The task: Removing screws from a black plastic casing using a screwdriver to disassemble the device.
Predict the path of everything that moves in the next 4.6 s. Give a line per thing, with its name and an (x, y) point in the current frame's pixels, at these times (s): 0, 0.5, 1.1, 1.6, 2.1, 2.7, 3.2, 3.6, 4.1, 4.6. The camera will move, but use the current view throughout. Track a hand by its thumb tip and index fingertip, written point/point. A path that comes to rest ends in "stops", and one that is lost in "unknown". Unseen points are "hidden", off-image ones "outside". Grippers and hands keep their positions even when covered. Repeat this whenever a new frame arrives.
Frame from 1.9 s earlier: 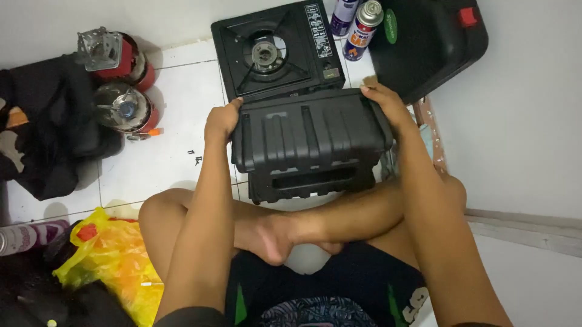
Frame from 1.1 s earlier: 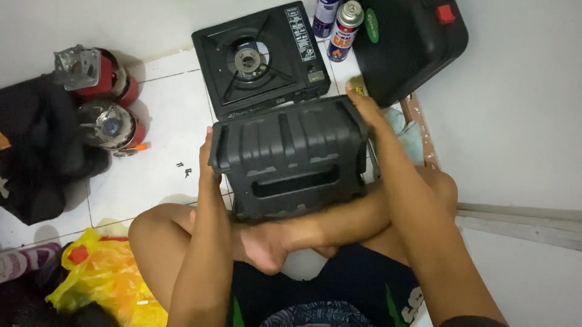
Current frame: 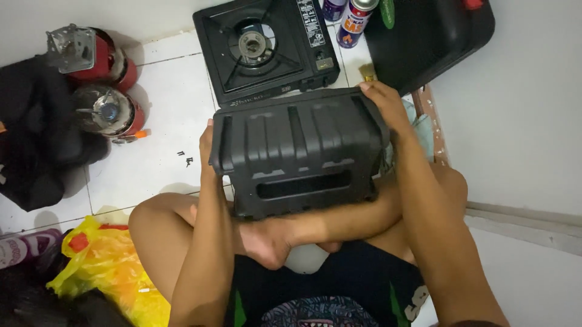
black plastic casing: (298, 153) (296, 156) (283, 141) (289, 143) (293, 151) (275, 144) stops
small black screw: hidden hidden hidden hidden hidden hidden hidden hidden (193, 158) (173, 147)
left hand: (211, 117)/(232, 130) (213, 122)/(234, 142) (194, 117)/(221, 125) (242, 132)/(219, 119) (199, 129)/(205, 129) (177, 163)/(179, 156) (191, 169)/(193, 163) (195, 161)/(195, 159) (197, 161)/(197, 156) (167, 157)/(168, 150)
right hand: (361, 86)/(358, 88) (360, 87)/(365, 94) (335, 133)/(350, 108) (342, 133)/(363, 116) (334, 143)/(355, 132) (335, 130)/(354, 126) (335, 130)/(356, 127) (331, 129)/(353, 125) (372, 111)/(379, 112) (411, 152)/(413, 146)

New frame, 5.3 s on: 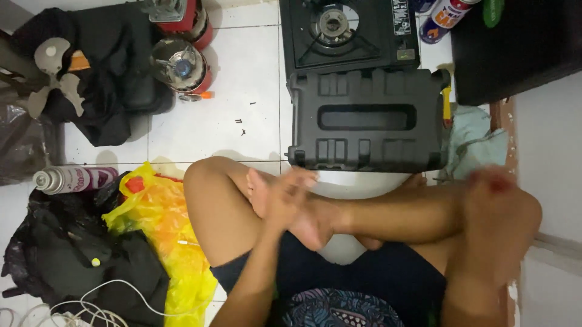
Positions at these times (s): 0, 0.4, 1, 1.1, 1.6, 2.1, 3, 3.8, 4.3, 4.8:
red-handled screwdriver: (486, 184) (432, 197) (423, 191) (423, 191) (429, 191) (417, 193) (422, 179) (415, 181) (412, 182) (467, 185)
small black screw: hidden hidden (357, 182) (358, 182) (363, 182) (356, 183) (358, 179) (353, 177) (352, 177) (411, 170)
left hand: (305, 184)/(313, 179) (352, 191)/(358, 187) (353, 182)/(360, 182) (353, 182)/(360, 182) (355, 186)/(360, 183) (352, 185)/(356, 183) (353, 181)/(357, 181) (349, 176)/(355, 177) stops
right hand: (477, 174)/(482, 182) (482, 190)/(455, 191) (469, 188)/(439, 188) (468, 187)/(439, 188) (482, 189)/(454, 189) (438, 181)/(432, 189) (460, 179)/(444, 168) (453, 182)/(450, 174) (428, 182)/(440, 177) (490, 184)/(490, 179)

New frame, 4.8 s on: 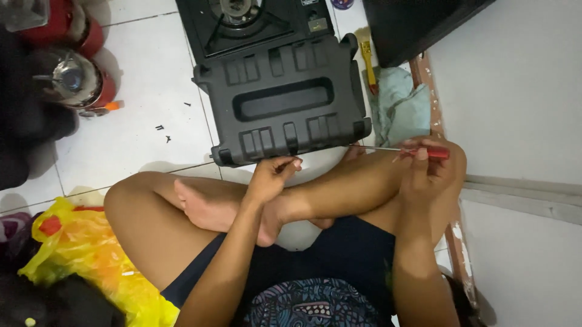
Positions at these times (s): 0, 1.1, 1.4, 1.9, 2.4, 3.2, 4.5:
red-handled screwdriver: (404, 150) (390, 169) (390, 161) (388, 142) (384, 132) (373, 131) hidden
right hand: (422, 145)/(423, 140) (391, 179)/(398, 172) (390, 168)/(397, 160) (382, 145)/(384, 132) (372, 136)/(374, 122) (365, 132)/(374, 125) (365, 127)/(376, 122)

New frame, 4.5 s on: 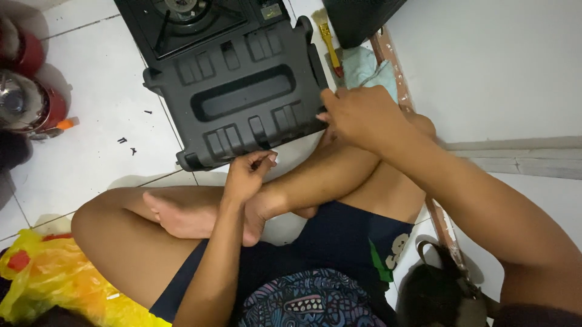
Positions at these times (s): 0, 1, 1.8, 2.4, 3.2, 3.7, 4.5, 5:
left hand: (272, 158)/(276, 157) (271, 158)/(275, 157) (272, 159)/(275, 156) (325, 123)/(329, 96) (329, 116)/(328, 101) (328, 117)/(326, 102) (328, 123)/(327, 86) (321, 122)/(324, 86)
right hand: (327, 114)/(338, 107) (325, 122)/(327, 108) (329, 120)/(333, 110) (334, 114)/(349, 105) (328, 109)/(337, 103) (334, 110)/(335, 104) (340, 115)/(339, 109) (330, 112)/(330, 109)

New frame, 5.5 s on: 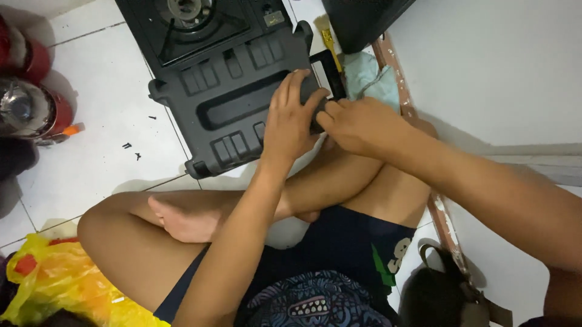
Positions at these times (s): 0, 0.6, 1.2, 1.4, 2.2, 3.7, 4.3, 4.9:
left hand: (316, 133)/(326, 92) (303, 134)/(323, 98) (305, 134)/(325, 98) (306, 137)/(325, 99) (307, 133)/(326, 98) stops
right hand: (331, 122)/(331, 120) (336, 123)/(335, 121) (337, 122)/(345, 114) (334, 130)/(337, 120) (340, 130)/(338, 126) (337, 132)/(336, 128) (338, 130)/(342, 129) (342, 136)/(342, 129)

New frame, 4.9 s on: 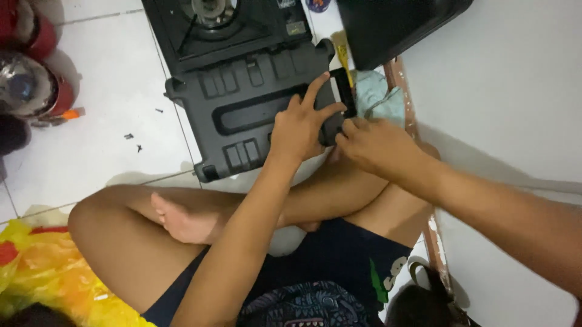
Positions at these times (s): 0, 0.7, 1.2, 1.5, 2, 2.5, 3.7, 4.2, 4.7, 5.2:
red-handled screwdriver: hidden hidden hidden hidden hidden (349, 106) hidden (343, 117) (350, 119) hidden
left hand: (314, 139)/(339, 109) (313, 135)/(340, 104) (313, 142)/(338, 110) (314, 138)/(340, 108) (315, 139)/(332, 107) (315, 133)/(337, 103) (322, 143)/(345, 114) (314, 142)/(332, 103) (316, 143)/(338, 105) (156, 111)/(154, 100)
right hand: (349, 146)/(350, 140) (355, 135)/(356, 138) (349, 146)/(350, 133) (360, 138)/(356, 138) (336, 134)/(338, 122) (375, 101)/(355, 103) (376, 122)/(369, 123) (348, 116)/(340, 110) (369, 108)/(367, 100) (351, 109)/(355, 109)

